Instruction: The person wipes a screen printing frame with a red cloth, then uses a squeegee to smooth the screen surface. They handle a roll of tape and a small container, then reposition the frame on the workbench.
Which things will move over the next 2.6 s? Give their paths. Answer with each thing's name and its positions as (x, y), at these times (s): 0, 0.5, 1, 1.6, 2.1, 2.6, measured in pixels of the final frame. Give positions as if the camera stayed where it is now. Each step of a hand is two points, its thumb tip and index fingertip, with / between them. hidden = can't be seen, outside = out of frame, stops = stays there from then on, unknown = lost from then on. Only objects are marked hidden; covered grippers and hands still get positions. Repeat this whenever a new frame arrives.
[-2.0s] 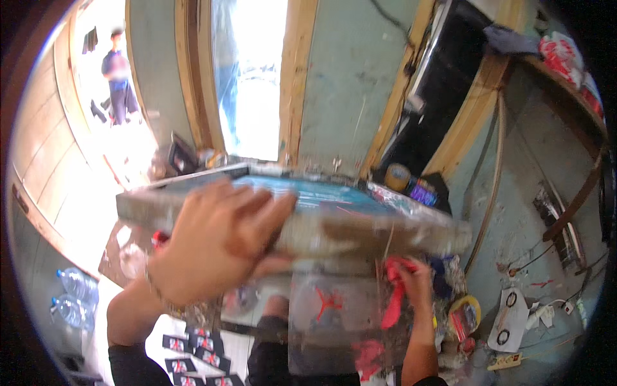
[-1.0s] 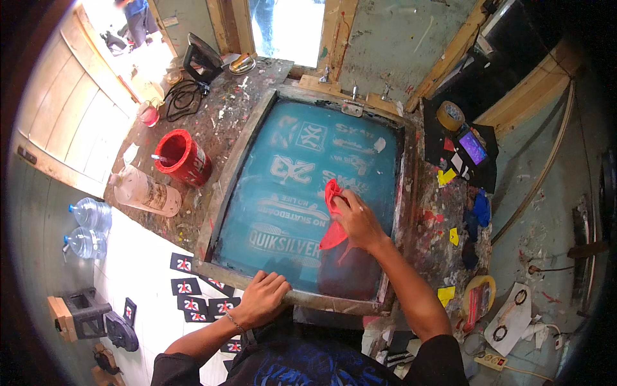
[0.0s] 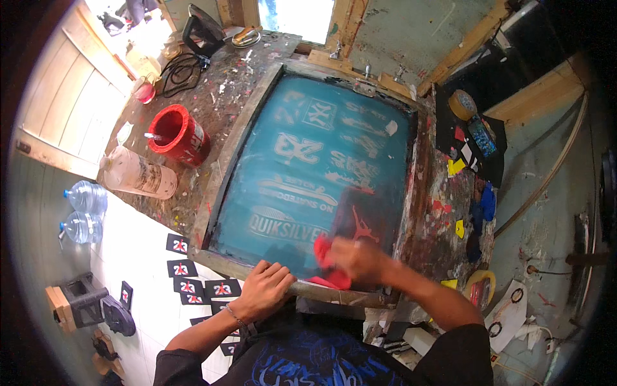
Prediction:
red cloth: (328, 263) (379, 212) (354, 209) (326, 267) (424, 251) (414, 276)
right hand: (337, 263)/(332, 259) (397, 205)/(391, 190) (362, 224)/(361, 211) (349, 262)/(345, 255) (427, 264)/(429, 251) (417, 286)/(418, 281)

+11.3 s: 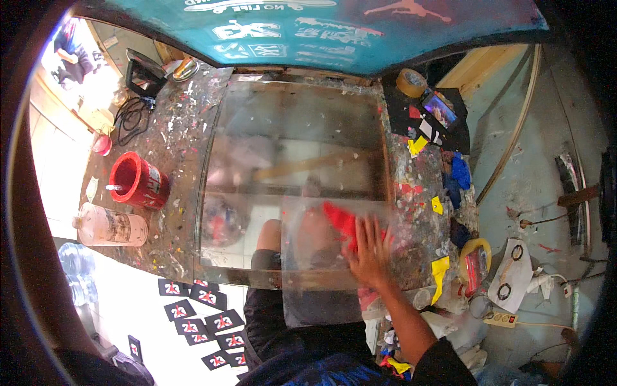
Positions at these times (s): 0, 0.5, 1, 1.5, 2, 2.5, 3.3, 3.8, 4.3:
wooden screen printing frame with teal mesh: hidden hidden (277, 5) (285, 4) (297, 8) (282, 183) (292, 187) stops
red cloth: (345, 222) (308, 193) (374, 244) (259, 170) (259, 170) hidden hidden hidden hidden
translucent plastic sheet: (333, 261) (333, 261) (333, 261) (336, 262) (405, 253) (403, 248) (418, 251) (410, 252) (408, 251)
small black rag: (460, 233) (460, 233) (460, 233) (460, 233) (460, 233) (460, 233) (462, 233) (470, 221) (414, 218)
right hand: (340, 248)/(359, 218) (296, 231)/(314, 195) (370, 227)/(370, 218) (269, 243)/(282, 205) (433, 230)/(441, 210) (436, 232)/(448, 215) (444, 237)/(451, 226) (463, 227)/(469, 219) (414, 231)/(411, 219)

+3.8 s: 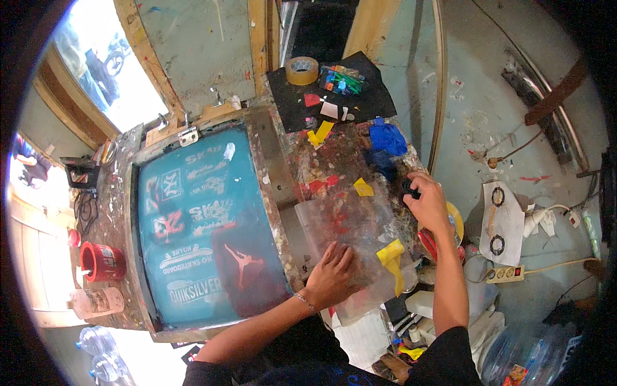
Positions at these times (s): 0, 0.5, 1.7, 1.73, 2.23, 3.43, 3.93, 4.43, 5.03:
translucent plastic sheet: (352, 246) (350, 246) (348, 249) (349, 249) (346, 252) (353, 247) (360, 241) (364, 253) (364, 253)
small black rag: (411, 188) (340, 210) (340, 230) (342, 224) (347, 220) (419, 206) stops
bright blue cloth: (388, 138) (388, 138) (388, 138) (388, 138) (388, 138) (402, 131) (389, 139) stops
left hand: (363, 288)/(356, 258) (356, 286)/(356, 258) (352, 286)/(353, 261) (353, 285)/(353, 259) (355, 282)/(354, 259) (353, 277)/(356, 258) (344, 291)/(343, 259) (238, 338)/(226, 321) (229, 344)/(213, 325)
right hand: (404, 197)/(409, 186) (348, 223)/(340, 212) (350, 232)/(342, 225) (348, 233)/(341, 226) (355, 225)/(350, 217) (416, 122)/(415, 118) (368, 198)/(371, 171) (285, 355)/(284, 341) (228, 309)/(230, 298)

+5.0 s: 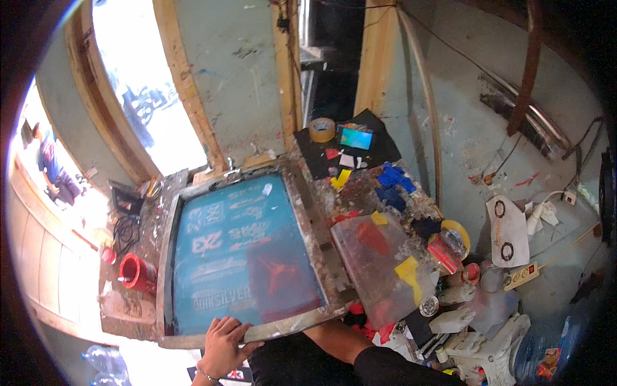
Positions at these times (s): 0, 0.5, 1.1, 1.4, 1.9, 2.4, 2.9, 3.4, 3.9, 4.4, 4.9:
red cloth: hidden hidden (341, 370) (375, 346) (415, 268) (364, 246) (377, 255) (368, 242) (344, 240) (374, 235) (347, 227)
translucent plastic sheet: (382, 266) (382, 266) (382, 266) (382, 266) (374, 264) (370, 265) stops
left hand: (263, 346)/(251, 328) (252, 342)/(242, 323) (267, 348)/(257, 332) (272, 347)/(262, 330) (382, 294)/(372, 273) (373, 299)/(366, 278) stops
right hand: (263, 325)/(265, 317) (257, 332)/(258, 325) (337, 381)/(335, 370) (387, 354)/(388, 342) (418, 269)/(425, 259) (374, 267)/(369, 250) (379, 275)/(381, 254) (373, 262)/(367, 244) (363, 262)/(351, 247) (378, 256)/(375, 238) (363, 249)/(360, 232)

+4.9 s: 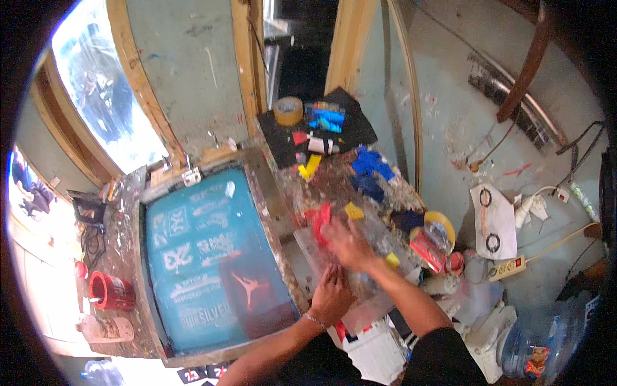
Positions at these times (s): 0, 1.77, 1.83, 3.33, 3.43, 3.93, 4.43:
wooden screen printing frame with teal mesh: (214, 261) (194, 257) (185, 245) (214, 259) stops
red cloth: (321, 222) (375, 345) (353, 357) (358, 242) (368, 231) (362, 230) hidden
translucent plastic sheet: (350, 265) (357, 266) (354, 269) (285, 352) (285, 352) hidden hidden
left hand: (352, 295)/(344, 275) (202, 356)/(169, 331) (194, 355)/(159, 326) (258, 354)/(244, 343) (258, 355)/(245, 344) (183, 334)/(154, 325) (189, 334)/(162, 323)
right hand: (340, 244)/(335, 226) (377, 349)/(368, 340) (359, 358)/(351, 350) (377, 239)/(379, 228) (379, 237)/(381, 225) (215, 167)/(231, 164) (211, 150)/(218, 146)

